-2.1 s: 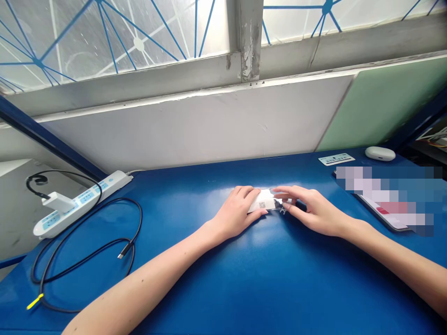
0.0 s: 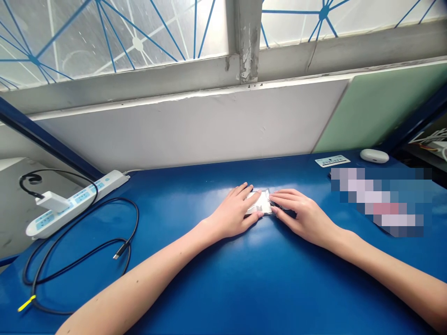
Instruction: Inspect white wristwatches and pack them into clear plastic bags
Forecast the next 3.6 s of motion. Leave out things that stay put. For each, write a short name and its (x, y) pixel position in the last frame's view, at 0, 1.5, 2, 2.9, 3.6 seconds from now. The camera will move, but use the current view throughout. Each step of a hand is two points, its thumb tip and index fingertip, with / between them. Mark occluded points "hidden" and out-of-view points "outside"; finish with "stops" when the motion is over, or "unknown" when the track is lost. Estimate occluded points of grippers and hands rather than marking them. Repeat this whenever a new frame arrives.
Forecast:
clear plastic bag with white label and round tag: (260, 203) (259, 203) (259, 202) (260, 202) (266, 194)
right hand: (276, 210)/(265, 203) (275, 209)/(265, 198) (278, 211)/(268, 197) (282, 198)/(268, 189) (289, 185)/(286, 189)

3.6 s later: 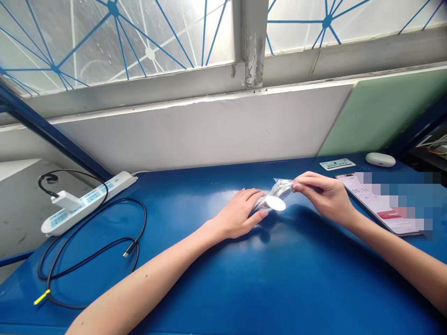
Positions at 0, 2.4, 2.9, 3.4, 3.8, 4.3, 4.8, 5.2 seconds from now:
clear plastic bag with white label and round tag: (271, 196) (268, 208) (264, 206) (264, 208) (262, 208) (262, 209) (261, 207) (268, 205)
left hand: (267, 213)/(268, 196) (273, 232)/(262, 188) (264, 228)/(259, 186) (250, 197)/(252, 189) (258, 227)/(255, 193) (256, 230)/(252, 195) (252, 216)/(252, 198) (252, 226)/(253, 188)
right hand: (294, 188)/(291, 192) (323, 215)/(328, 228) (275, 219)/(268, 186) (281, 208)/(273, 192) (280, 222)/(269, 187) (283, 221)/(270, 189) (283, 212)/(267, 205) (280, 196)/(271, 187)

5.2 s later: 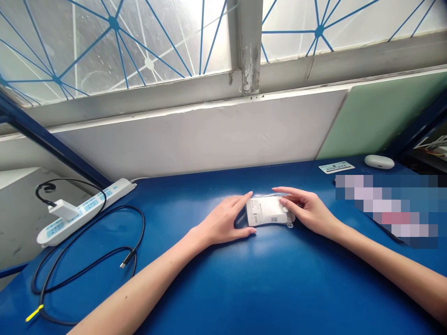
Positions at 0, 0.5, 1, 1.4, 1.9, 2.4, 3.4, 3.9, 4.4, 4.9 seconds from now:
white wristwatch: hidden hidden hidden hidden hidden hidden hidden (280, 209) (282, 209) (288, 192)
left hand: (253, 233)/(253, 193) (254, 231)/(251, 200) (260, 230)/(253, 200) (259, 227)/(255, 201) (257, 227)/(256, 203) (250, 225)/(252, 206) (260, 225)/(255, 207) stops
right hand: (280, 201)/(271, 192) (280, 225)/(272, 194) (274, 219)/(269, 195) (280, 210)/(269, 196) (284, 208)/(269, 196) (284, 216)/(273, 211) (279, 216)/(274, 215) (286, 213)/(281, 207) (279, 219)/(272, 207) (300, 197)/(293, 189)

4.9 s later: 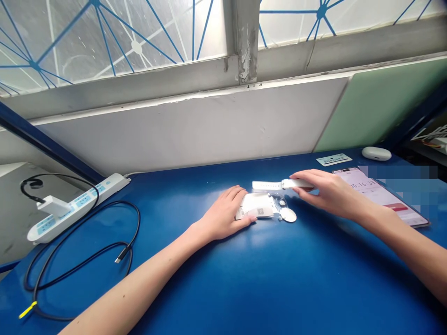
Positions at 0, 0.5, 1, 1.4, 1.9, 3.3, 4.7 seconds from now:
white wristwatch: (285, 184) (286, 187) (262, 163) (262, 166) (260, 169) (266, 169) (261, 170)
left hand: (256, 220)/(251, 197) (264, 209)/(262, 179) (272, 174)/(281, 187) (271, 180)/(280, 191) (269, 185)/(281, 194) (270, 183)/(276, 186) (275, 191)/(283, 191)
right hand: (297, 190)/(290, 182) (282, 193)/(292, 187) (255, 142)/(246, 152) (258, 147)/(242, 152) (259, 144)/(238, 159) (260, 141)/(255, 148) (266, 141)/(238, 160)

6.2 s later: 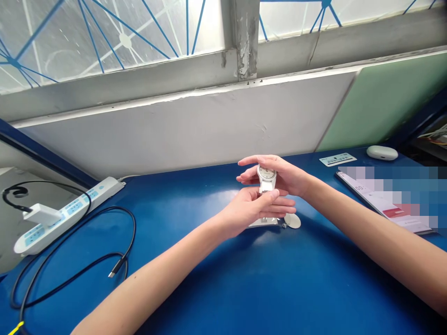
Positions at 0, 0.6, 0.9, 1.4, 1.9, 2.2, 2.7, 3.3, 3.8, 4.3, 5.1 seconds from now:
white wristwatch: (267, 178) (266, 173) (266, 172) (265, 176) (267, 177) (266, 176) (261, 170) (280, 192) (280, 199) (287, 198) (280, 204)
clear plastic bag with white label and round tag: (265, 221) (265, 221) (265, 221) (265, 221) (265, 221) (265, 221) (265, 221) (265, 221) (263, 217) (260, 212) (260, 212)
left hand: (288, 190)/(292, 196) (281, 184)/(288, 192) (279, 186)/(285, 192) (276, 189)/(287, 198) (276, 191)/(287, 202) (277, 191)/(286, 203) (253, 181)/(258, 179) (265, 198)/(270, 188) (263, 223)/(261, 202) (263, 225)/(258, 202) (259, 222)/(258, 203)
right hand: (256, 159)/(242, 164) (258, 157)/(245, 153) (262, 147)/(245, 153) (269, 137)/(240, 157) (273, 133)/(241, 156) (273, 132)/(243, 155) (267, 175)/(261, 154) (290, 196)/(284, 185) (291, 194)/(284, 194) (298, 191)/(291, 196) (282, 203)/(278, 203)

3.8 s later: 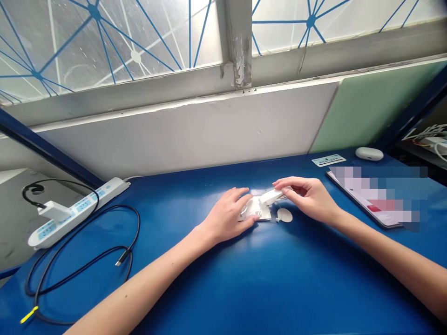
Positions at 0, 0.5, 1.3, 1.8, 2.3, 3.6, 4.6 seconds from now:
white wristwatch: (272, 195) (279, 195) (272, 200) (274, 201) (270, 206) hidden hidden
right hand: (282, 191)/(276, 191) (289, 188)/(283, 193) (274, 199)/(270, 199) (284, 194)/(281, 197) (281, 206)/(268, 196) (278, 199)/(268, 193) (271, 210)/(264, 205)

